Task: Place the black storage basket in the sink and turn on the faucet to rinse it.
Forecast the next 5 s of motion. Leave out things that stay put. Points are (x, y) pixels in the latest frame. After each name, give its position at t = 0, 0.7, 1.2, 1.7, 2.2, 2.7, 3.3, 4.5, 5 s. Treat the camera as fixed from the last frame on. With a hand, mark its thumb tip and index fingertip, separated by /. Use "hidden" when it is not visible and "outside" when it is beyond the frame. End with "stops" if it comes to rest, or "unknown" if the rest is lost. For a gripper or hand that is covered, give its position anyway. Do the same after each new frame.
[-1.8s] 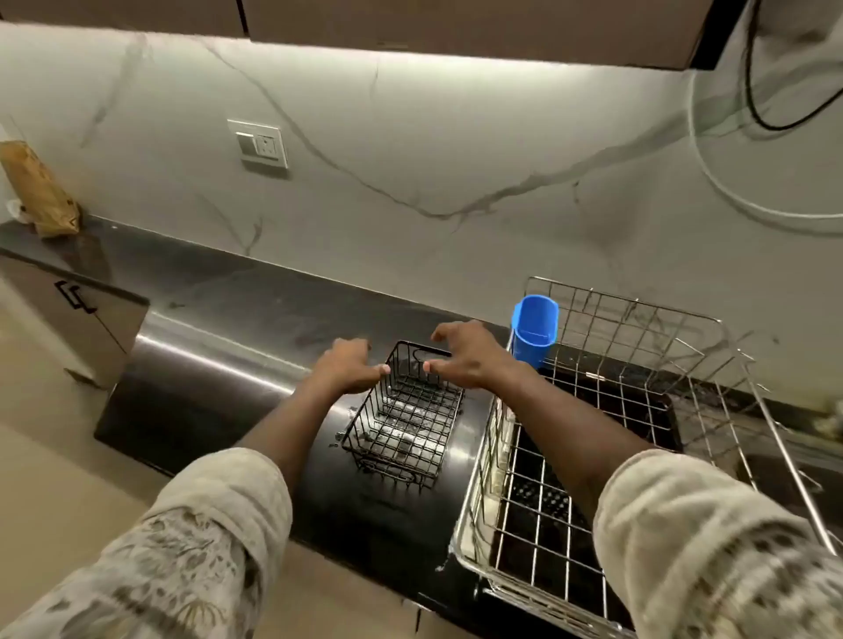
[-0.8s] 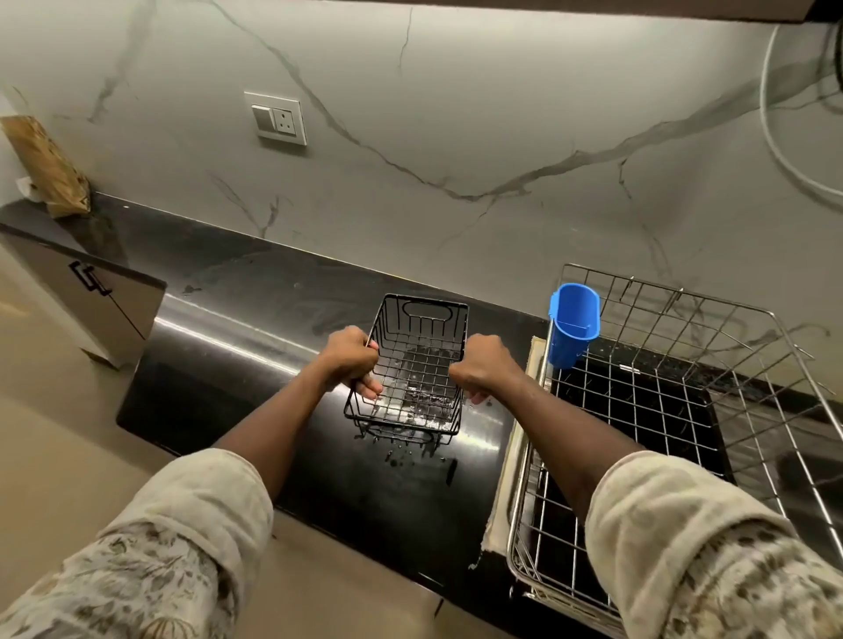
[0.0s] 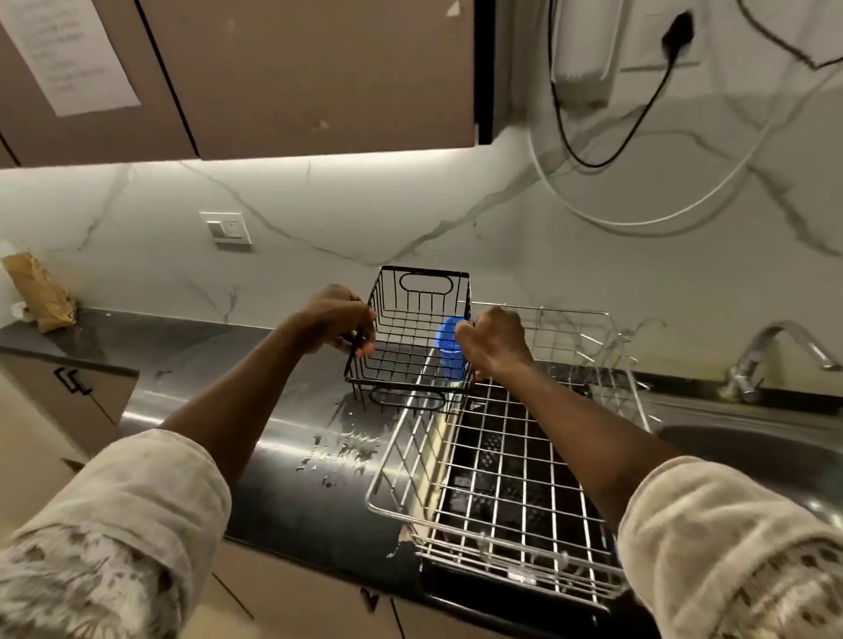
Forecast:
black wire storage basket: (414, 339) (785, 402) outside (839, 503) (798, 516) (788, 526) (787, 524) (796, 542) (798, 537)
chrome faucet handle: (742, 389) (742, 389) (742, 389) (742, 389) (742, 389) (742, 389) (737, 394) (724, 400) (724, 400)
left hand: (369, 327)/(369, 326) (676, 377)/(657, 377) (751, 453)/(741, 445) (761, 491)/(756, 491) (740, 517)/(735, 512) (751, 445)/(740, 456) (742, 384)/(744, 396) (735, 515)/(730, 520) (731, 504)/(733, 517)
right hand: (467, 330)/(476, 346) (829, 388)/(841, 415) outside outside outside (827, 532)/(840, 542) (835, 540)/(841, 541) (757, 484)/(756, 491) (732, 477)/(727, 486)

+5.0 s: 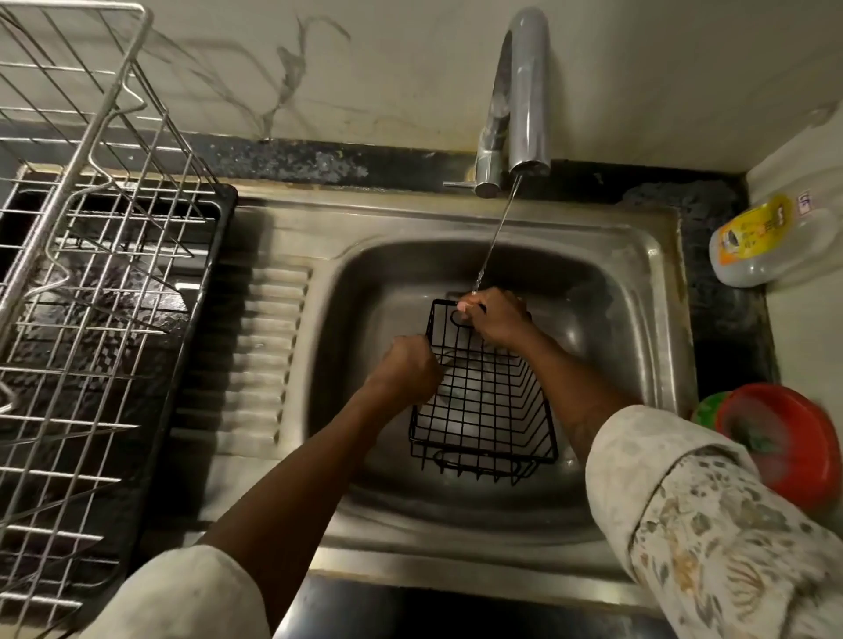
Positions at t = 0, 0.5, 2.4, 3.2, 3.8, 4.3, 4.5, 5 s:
black wire storage basket: (482, 390) (486, 388) (476, 376) (473, 372) (474, 365) (479, 362) (465, 371) (450, 376)
left hand: (423, 354)/(424, 369) (432, 352)/(426, 356) (423, 346)/(416, 347) (425, 341)/(425, 358) (436, 334)/(428, 346) (440, 326)/(436, 336) (429, 331)/(429, 333) (422, 323)/(426, 317)
right hand: (460, 303)/(457, 310) (456, 303)/(461, 306) (463, 330)/(470, 325) (447, 337)/(460, 328) (430, 377)/(423, 345) (452, 349)/(433, 320) (477, 338)/(452, 311) (496, 344)/(467, 329)

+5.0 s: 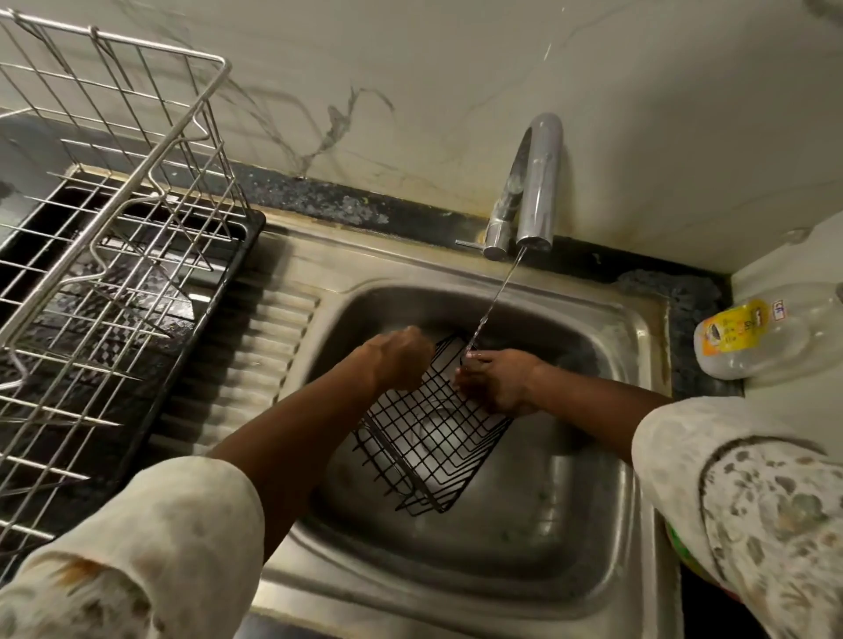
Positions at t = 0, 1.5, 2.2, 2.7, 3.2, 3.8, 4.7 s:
black wire storage basket: (435, 424) (433, 365) (424, 352) (427, 360) (428, 375) (419, 396) (425, 410)
left hand: (416, 367)/(420, 362) (404, 310)/(394, 327) (422, 293)/(407, 308) (437, 301)/(414, 292) (431, 321)/(403, 304) (382, 347)/(360, 333) (407, 391)/(361, 361)
right hand: (485, 398)/(459, 380) (461, 414)/(454, 373) (451, 404)/(456, 378) (456, 393)/(455, 358) (466, 393)/(472, 359) (460, 395)/(460, 345) (485, 356)/(447, 324)

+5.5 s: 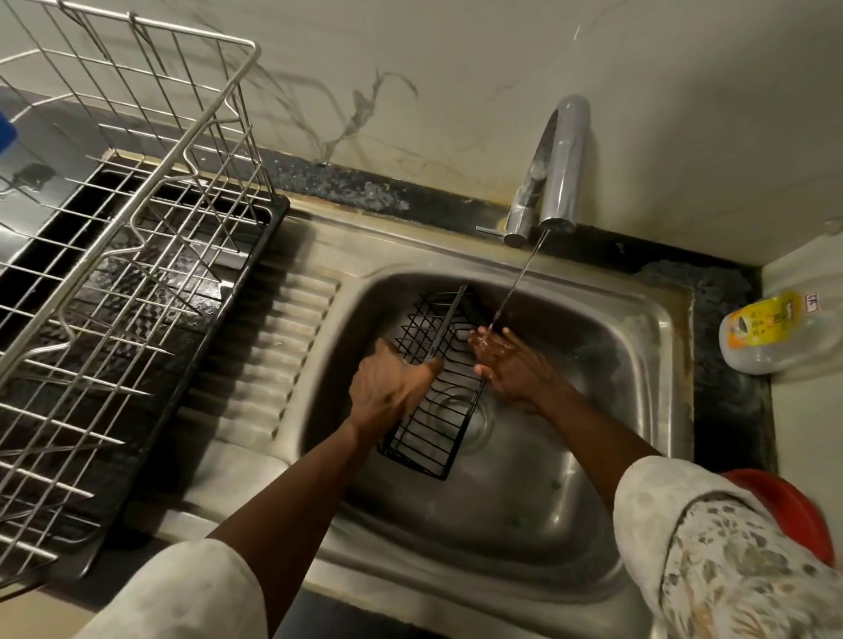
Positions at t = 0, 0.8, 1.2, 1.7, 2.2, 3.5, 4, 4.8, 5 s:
black wire storage basket: (435, 381) (440, 378) (441, 377) (439, 381) (437, 379) (421, 345) (425, 345) (448, 352) (444, 355)
left hand: (441, 358)/(392, 350) (447, 354)/(401, 356) (444, 355)/(406, 364) (434, 376)/(396, 358) (435, 390)/(394, 359) (412, 375)/(378, 356) (421, 381)/(385, 358) (448, 390)/(407, 360) (445, 393)/(408, 366)
right hand: (477, 364)/(474, 333) (462, 412)/(452, 374) (459, 405)/(458, 368) (472, 360)/(477, 317) (466, 385)/(456, 343) (471, 358)/(454, 314) (476, 390)/(455, 353) (483, 351)/(465, 309) (473, 340)/(466, 291)

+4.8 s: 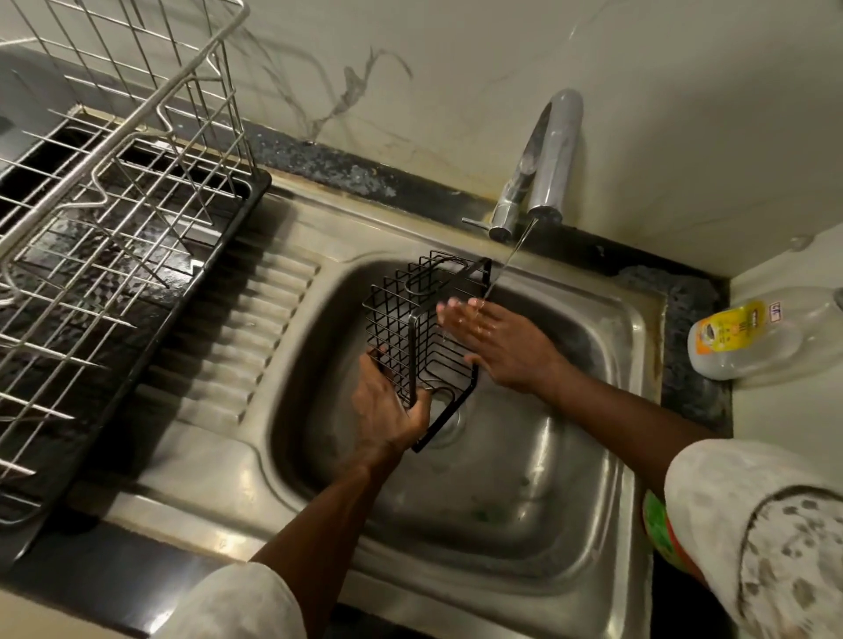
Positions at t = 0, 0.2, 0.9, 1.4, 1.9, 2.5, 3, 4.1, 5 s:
black wire storage basket: (427, 343) (423, 345) (416, 335) (437, 334) (418, 341) (412, 349) (417, 344) (422, 346) (415, 362)
left hand: (425, 380)/(385, 348) (421, 383)/(385, 354) (441, 378)/(380, 347) (435, 272)/(401, 282) (436, 291)/(399, 300) (413, 295)/(386, 299) (414, 295)/(388, 296) (413, 305)/(383, 322) (392, 330)/(370, 329)
right hand: (461, 344)/(446, 300) (452, 332)/(448, 282) (484, 334)/(445, 302) (484, 325)/(446, 292) (466, 361)/(448, 320) (465, 356)/(467, 339) (438, 384)/(444, 344) (438, 399)/(430, 363) (458, 396)/(448, 375)

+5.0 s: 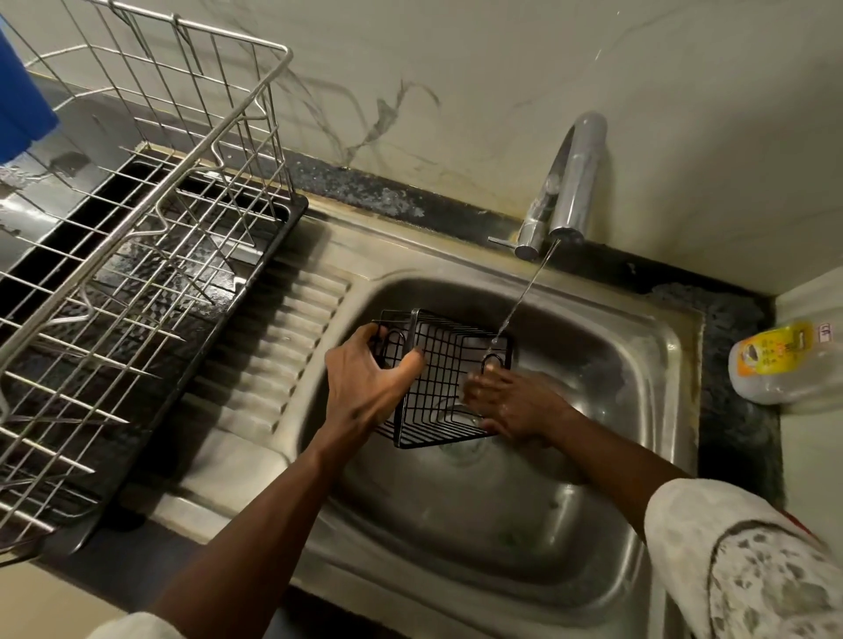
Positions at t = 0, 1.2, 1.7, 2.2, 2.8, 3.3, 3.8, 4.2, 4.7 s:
black wire storage basket: (441, 378) (449, 403) (449, 399) (440, 386) (445, 388) (445, 390) (451, 388) (446, 387) (446, 337)
left hand: (418, 347)/(397, 345) (415, 387)/(402, 393) (468, 362)/(414, 348) (442, 361)/(414, 356) (464, 366)/(421, 323) (447, 382)/(415, 337) (445, 393)/(412, 347) (438, 395)/(408, 355) (435, 368)/(406, 346)
right hand: (484, 414)/(474, 393) (525, 370)/(484, 323) (490, 366)/(467, 320) (474, 366)/(474, 330) (458, 377)/(469, 342) (469, 379)/(474, 336) (457, 407)/(457, 361) (463, 362)/(474, 316) (479, 348)/(465, 308)

